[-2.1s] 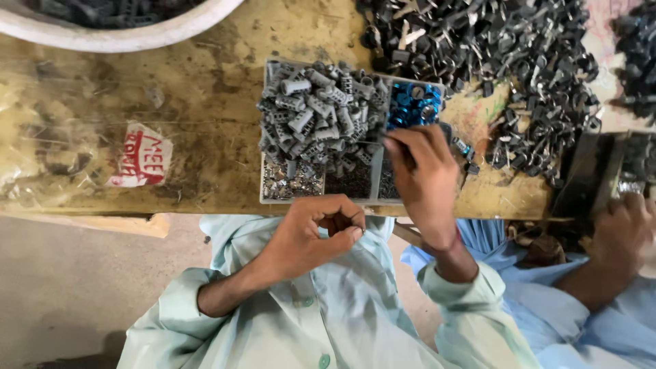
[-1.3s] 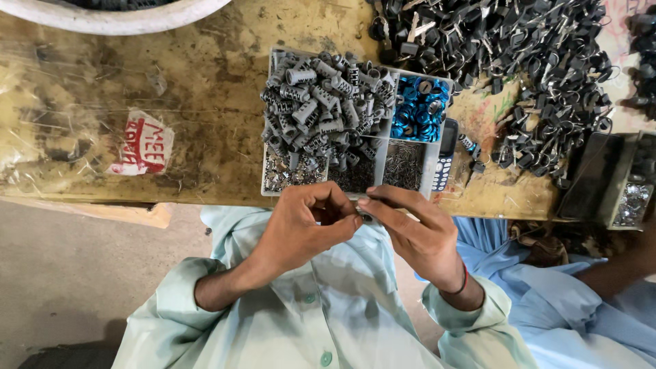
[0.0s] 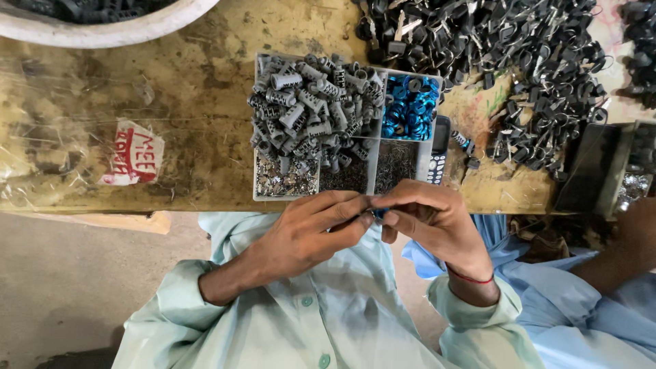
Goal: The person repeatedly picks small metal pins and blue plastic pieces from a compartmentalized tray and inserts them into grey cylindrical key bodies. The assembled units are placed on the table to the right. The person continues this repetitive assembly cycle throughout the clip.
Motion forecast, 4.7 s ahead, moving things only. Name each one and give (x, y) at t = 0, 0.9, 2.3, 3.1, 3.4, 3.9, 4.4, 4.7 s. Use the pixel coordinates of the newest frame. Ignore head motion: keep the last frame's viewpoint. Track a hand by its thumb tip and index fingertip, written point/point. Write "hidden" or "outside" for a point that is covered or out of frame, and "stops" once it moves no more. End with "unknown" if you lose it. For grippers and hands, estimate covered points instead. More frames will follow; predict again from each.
grey lock cylinder: (370, 214) (355, 209) hidden hidden hidden hidden hidden hidden
blue cap: (379, 214) (365, 210) hidden hidden hidden hidden hidden hidden
left hand: (351, 233)/(365, 220) (359, 215)/(368, 196) (286, 184)/(284, 181) (318, 200)/(323, 183) (350, 192)/(351, 177) (345, 191)/(347, 178) (341, 197)/(341, 180) (341, 205)/(344, 199)
right hand: (388, 216)/(376, 203) (467, 163)/(484, 156) (352, 180)/(350, 168) (359, 181)/(356, 181) (367, 184)/(358, 188) (362, 193)/(359, 189) (357, 195)/(364, 183) (358, 201)/(363, 166)

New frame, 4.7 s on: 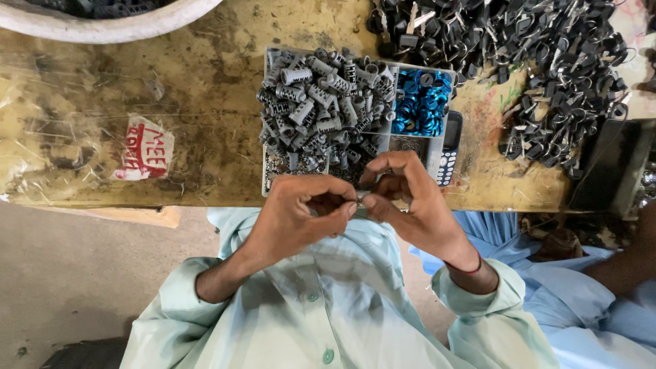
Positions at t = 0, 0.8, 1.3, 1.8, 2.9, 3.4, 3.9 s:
left hand: (351, 208)/(354, 201) (355, 210)/(356, 201) (365, 210)/(368, 202) (366, 217)/(370, 205) (358, 222)/(363, 213) (360, 221)/(362, 219) (367, 217)/(359, 217)
right hand: (369, 204)/(374, 168) (415, 175)/(417, 167) (376, 213)/(384, 209) (380, 220)/(385, 215) (366, 229)/(369, 215) (381, 148)/(391, 137) (387, 206)/(379, 192)

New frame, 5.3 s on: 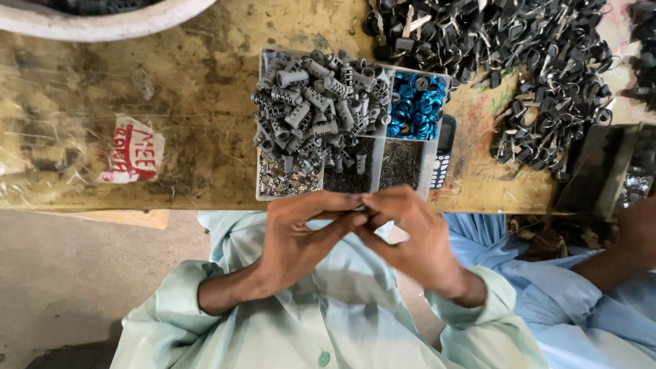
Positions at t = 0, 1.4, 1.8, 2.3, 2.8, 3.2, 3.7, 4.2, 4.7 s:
grey lock cylinder: (362, 208) (354, 213) (356, 210) (405, 181) (447, 156) (475, 140) stops
blue cap: hidden (358, 213) (360, 214) (362, 219) (402, 197) (434, 179) (475, 157) stops
pair of black keys: hidden hidden (507, 108) (397, 218) (426, 201) (448, 189) (472, 174) stops
left hand: (360, 219)/(359, 199) (358, 224)/(365, 205) (361, 224)/(365, 202) (361, 222)/(367, 201) (360, 231)/(371, 209) (307, 196)/(304, 184) (294, 201)/(294, 194) (319, 210)/(324, 194) (348, 201)/(360, 184)
right hand: (358, 226)/(368, 198) (529, 68)/(538, 31) (508, 111)/(513, 95) (390, 218)/(399, 205) (383, 221)/(378, 204) (466, 182)/(483, 140) (354, 191)/(352, 176) (355, 190)/(357, 180) (372, 199)/(366, 196)

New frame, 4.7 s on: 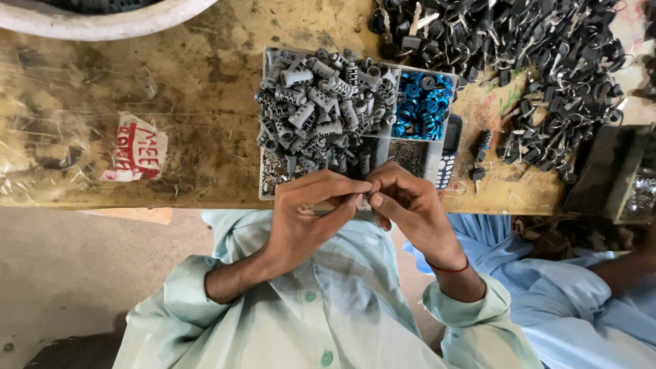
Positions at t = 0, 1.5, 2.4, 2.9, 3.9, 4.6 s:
left hand: (351, 201)/(364, 183) (337, 208)/(349, 196) (337, 191)/(338, 183) (351, 199)/(358, 196) (357, 214)/(361, 205) (355, 236)/(357, 233)
right hand: (375, 198)/(369, 195) (355, 211)/(355, 202) (398, 186)/(406, 177) (365, 206)/(373, 203) (378, 211)/(380, 205) (363, 234)/(366, 224)

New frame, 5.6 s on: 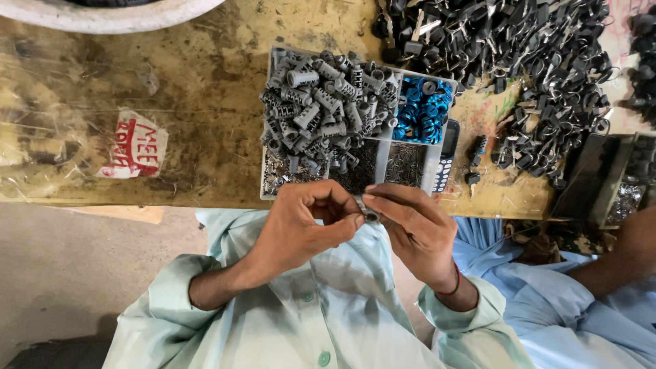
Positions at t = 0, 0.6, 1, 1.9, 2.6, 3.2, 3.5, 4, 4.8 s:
blue cap: hidden hidden hidden hidden hidden hidden (446, 126) (374, 212) (379, 216)
left hand: (359, 222)/(354, 219) (356, 225)/(346, 226) (355, 219)/(346, 218) (353, 229)/(346, 228) (351, 218)/(354, 204) (359, 220)/(362, 216) (357, 219)/(364, 215) (350, 226)/(358, 216) (367, 221)/(383, 204)
right hand: (377, 212)/(370, 198) (375, 218)/(368, 210) (376, 219)/(369, 210) (371, 226)/(370, 215) (415, 160)/(414, 156) (443, 113)/(451, 109) (446, 116)/(451, 114) (385, 214)/(378, 205) (470, 180)/(489, 175)

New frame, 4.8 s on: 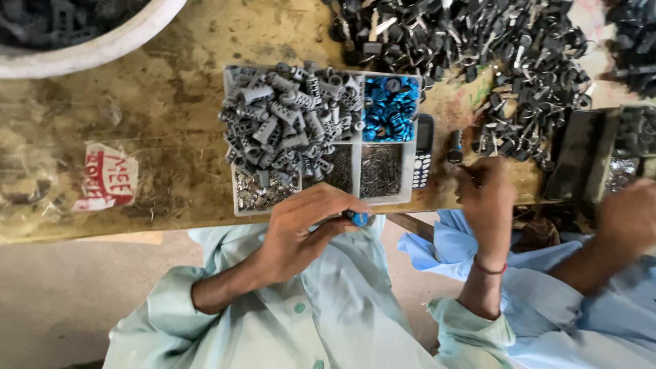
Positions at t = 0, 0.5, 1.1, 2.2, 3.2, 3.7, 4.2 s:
grey lock cylinder: (455, 142) (424, 155) hidden hidden hidden hidden hidden
blue cap: (455, 157) (417, 175) hidden hidden hidden hidden hidden
pair of black keys: (462, 172) (396, 204) (392, 251) hidden hidden hidden hidden
grey lock cylinder: (350, 216) (343, 218) (373, 246) hidden hidden hidden hidden
blue cap: (360, 218) (352, 218) (384, 249) hidden hidden hidden hidden
left hand: (350, 224)/(362, 206) (348, 226)/(347, 208) (345, 247)/(341, 248) (278, 205)/(285, 192) (291, 205)/(290, 195) (336, 199)/(336, 189) (338, 204)/(339, 191)
right hand: (457, 170)/(475, 163) (377, 217)/(410, 214) (374, 268)/(341, 220) (346, 185)/(349, 177) (356, 183)/(350, 188) (354, 188)/(340, 197) (356, 192)/(344, 199)

